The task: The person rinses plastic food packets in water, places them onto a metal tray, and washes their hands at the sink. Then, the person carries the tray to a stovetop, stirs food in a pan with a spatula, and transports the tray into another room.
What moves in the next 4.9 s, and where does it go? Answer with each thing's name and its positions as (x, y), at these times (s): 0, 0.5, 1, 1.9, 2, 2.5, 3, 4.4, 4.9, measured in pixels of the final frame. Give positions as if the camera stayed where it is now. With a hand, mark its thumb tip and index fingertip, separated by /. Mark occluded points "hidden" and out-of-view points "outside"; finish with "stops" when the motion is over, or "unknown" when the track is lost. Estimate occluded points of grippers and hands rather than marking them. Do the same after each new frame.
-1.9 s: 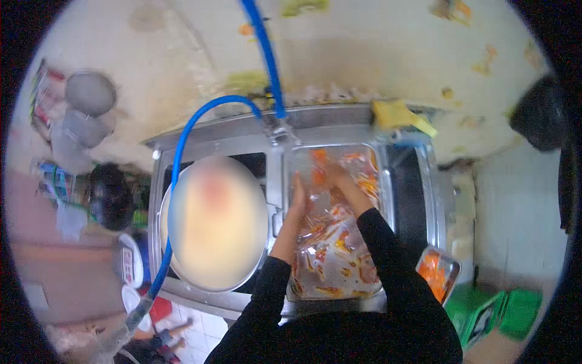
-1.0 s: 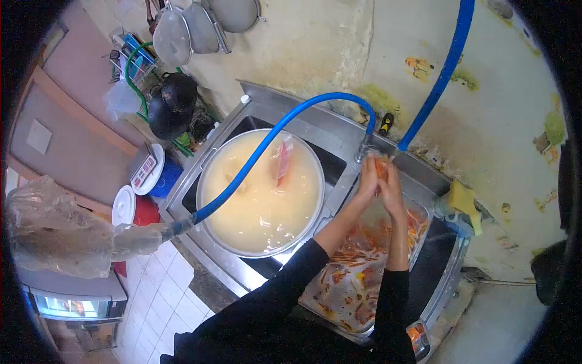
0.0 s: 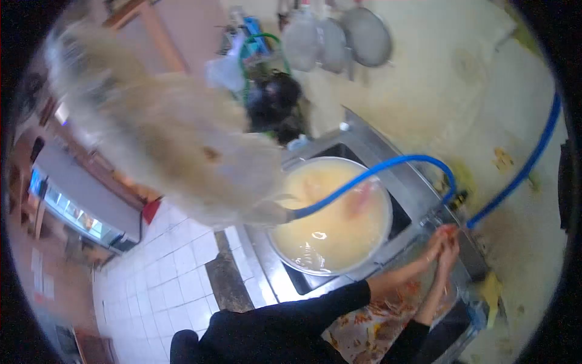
bunch of orange food packets: (448, 233) (445, 234) (445, 248) (426, 297) (419, 322) hidden hidden hidden hidden
bunch of orange food packets: hidden hidden hidden hidden hidden (410, 293) (400, 280) (442, 237) (441, 240)
left hand: (442, 229)/(449, 229) (451, 234)/(446, 227) (439, 243)/(437, 234) (409, 274)/(410, 271) (406, 269)/(405, 271) (399, 291)/(403, 284) (392, 285)/(397, 271) (442, 232)/(450, 239) (433, 229)/(444, 237)
right hand: (444, 235)/(448, 230) (453, 235)/(450, 232) (451, 228)/(451, 226) (431, 294)/(433, 291) (427, 315)/(428, 313) outside (399, 284)/(407, 279) (461, 240)/(464, 235) (441, 236)/(448, 235)

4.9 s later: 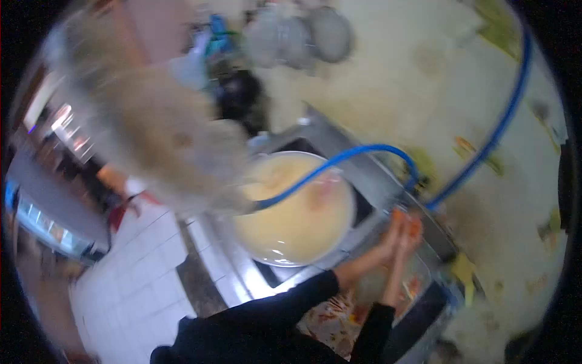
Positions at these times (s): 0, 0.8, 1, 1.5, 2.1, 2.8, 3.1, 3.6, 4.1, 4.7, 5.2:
bunch of orange food packets: (406, 224) (408, 222) (407, 232) outside hidden hidden hidden hidden hidden hidden hidden
bunch of orange food packets: hidden hidden hidden (400, 249) (399, 244) (409, 231) (401, 233) (423, 228) (406, 232) (404, 215) (395, 240)
left hand: (396, 213)/(408, 221) (376, 224)/(378, 217) (359, 237)/(362, 239) (367, 263)/(366, 266) (395, 256)/(404, 244) (404, 224)/(413, 226) (404, 219)/(407, 219) (421, 236)/(421, 232) (402, 217)/(402, 218) (394, 207)/(399, 213) (372, 208)/(380, 215)
right hand: (405, 220)/(413, 218) (412, 214)/(409, 213) (411, 222)/(407, 219) (391, 362)/(400, 360) (393, 293)/(408, 283) (407, 230)/(417, 228) (411, 224)/(405, 220) (398, 243)/(409, 249) (414, 237)/(418, 232) (400, 218)/(413, 213) (396, 233)/(398, 234)

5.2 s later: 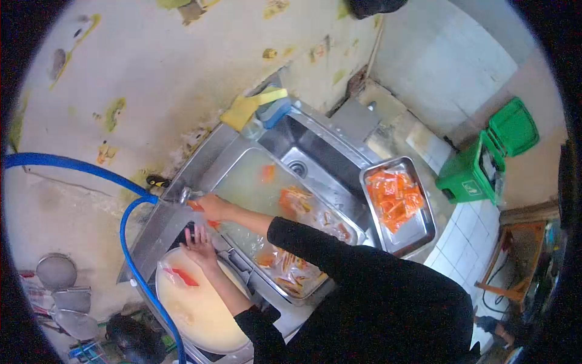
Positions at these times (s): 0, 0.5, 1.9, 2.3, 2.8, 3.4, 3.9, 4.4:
bunch of orange food packets: (205, 214) (359, 209) hidden hidden hidden hidden hidden hidden
bunch of orange food packets: hidden hidden (196, 201) (185, 211) (184, 208) (178, 210) stops
left hand: (179, 242)/(187, 228) (214, 245)/(220, 239) (188, 216)/(195, 202) (180, 222)/(186, 207) (168, 213)/(178, 203) (168, 208)/(166, 202) (180, 219)/(180, 215) (172, 215)/(172, 210)
right hand: (197, 215)/(200, 210) (350, 215)/(341, 193) (190, 207)/(194, 200) (175, 222)/(173, 208) (172, 206)/(178, 205) (168, 203)/(170, 201) (162, 204)/(164, 198) (170, 203)/(174, 201)

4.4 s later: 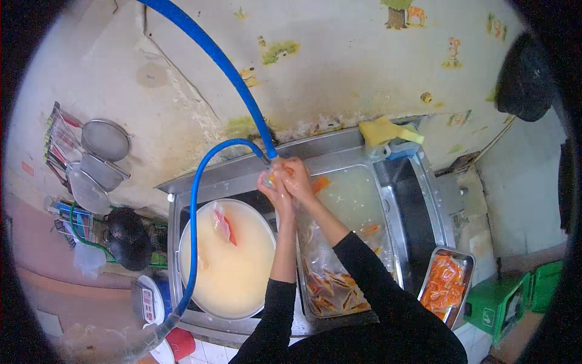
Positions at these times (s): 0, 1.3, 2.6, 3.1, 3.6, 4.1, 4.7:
bunch of orange food packets: (320, 185) (320, 185) (294, 204) (284, 175) (282, 178) (284, 183) (292, 184)
left hand: (271, 176)/(271, 171) (294, 207)/(298, 210) (294, 205)/(287, 195) (265, 183)/(278, 169) (267, 180)/(272, 173) (282, 178)/(283, 172) (277, 176)/(280, 167)
right hand: (278, 165)/(280, 165) (358, 229)/(356, 223) (309, 192)/(311, 192) (276, 174)/(275, 161) (288, 187)/(295, 163) (283, 173)/(283, 169) (289, 168)/(288, 154)

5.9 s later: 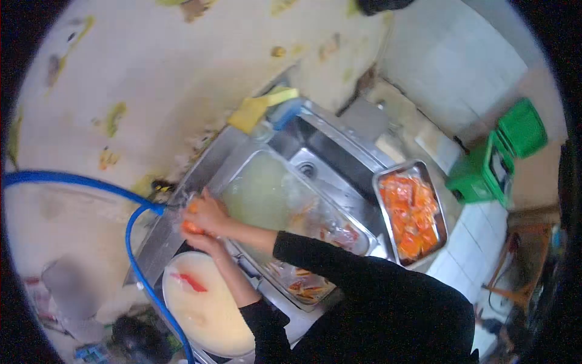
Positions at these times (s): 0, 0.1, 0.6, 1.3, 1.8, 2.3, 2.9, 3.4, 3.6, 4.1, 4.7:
bunch of orange food packets: (190, 217) (192, 219) (242, 228) hidden hidden hidden hidden hidden hidden hidden hidden
bunch of orange food packets: hidden hidden hidden hidden (270, 240) (229, 219) (186, 222) (200, 218) (199, 216) (190, 216) (203, 223)
left hand: (181, 226)/(187, 215) (179, 225)/(186, 213) (216, 246)/(218, 242) (300, 267)/(282, 250) (274, 243)/(263, 238) (202, 229)/(205, 220) (187, 222)/(183, 219) (184, 220)/(191, 212) (182, 218)/(189, 208) (190, 222)/(193, 215) (191, 220)/(199, 214)
right hand: (185, 213)/(194, 207) (185, 216)/(195, 212) (228, 218)/(233, 219) (344, 248)/(332, 227) (276, 237)/(272, 232) (217, 226)/(218, 221) (187, 228)/(178, 213) (192, 216)/(195, 205) (187, 212)/(190, 208) (178, 218)/(185, 209) (182, 209)/(185, 202)

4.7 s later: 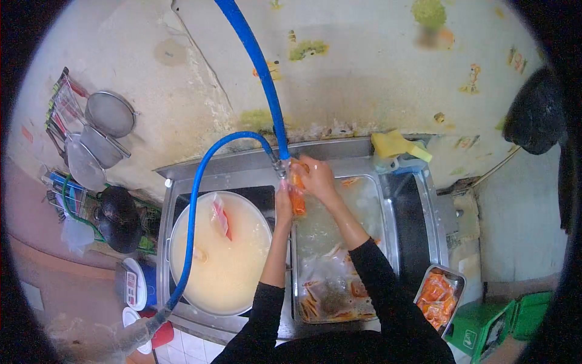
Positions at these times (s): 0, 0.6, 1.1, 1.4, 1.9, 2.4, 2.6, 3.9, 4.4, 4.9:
bunch of orange food packets: (296, 192) (296, 187) (301, 190) (300, 188) (284, 190) (298, 189) (294, 190) (319, 209) (439, 308) hidden
bunch of orange food packets: hidden hidden hidden hidden hidden hidden hidden hidden (346, 240) (328, 237)
left hand: (288, 181)/(295, 181) (288, 181)/(290, 179) (291, 182)/(292, 178) (290, 182)/(296, 179) (268, 181)/(285, 175) (274, 179)/(283, 171) (283, 183)/(290, 166) (296, 217)/(299, 217) (318, 249)/(319, 238) (310, 241)/(305, 233)
right hand: (295, 167)/(299, 164) (297, 181)/(296, 178) (295, 179)/(295, 177) (297, 181)/(301, 174) (286, 176)/(287, 172) (300, 171)/(303, 163) (287, 186)/(297, 176) (315, 196)/(318, 195) (440, 294)/(448, 288) (322, 244)/(334, 228)

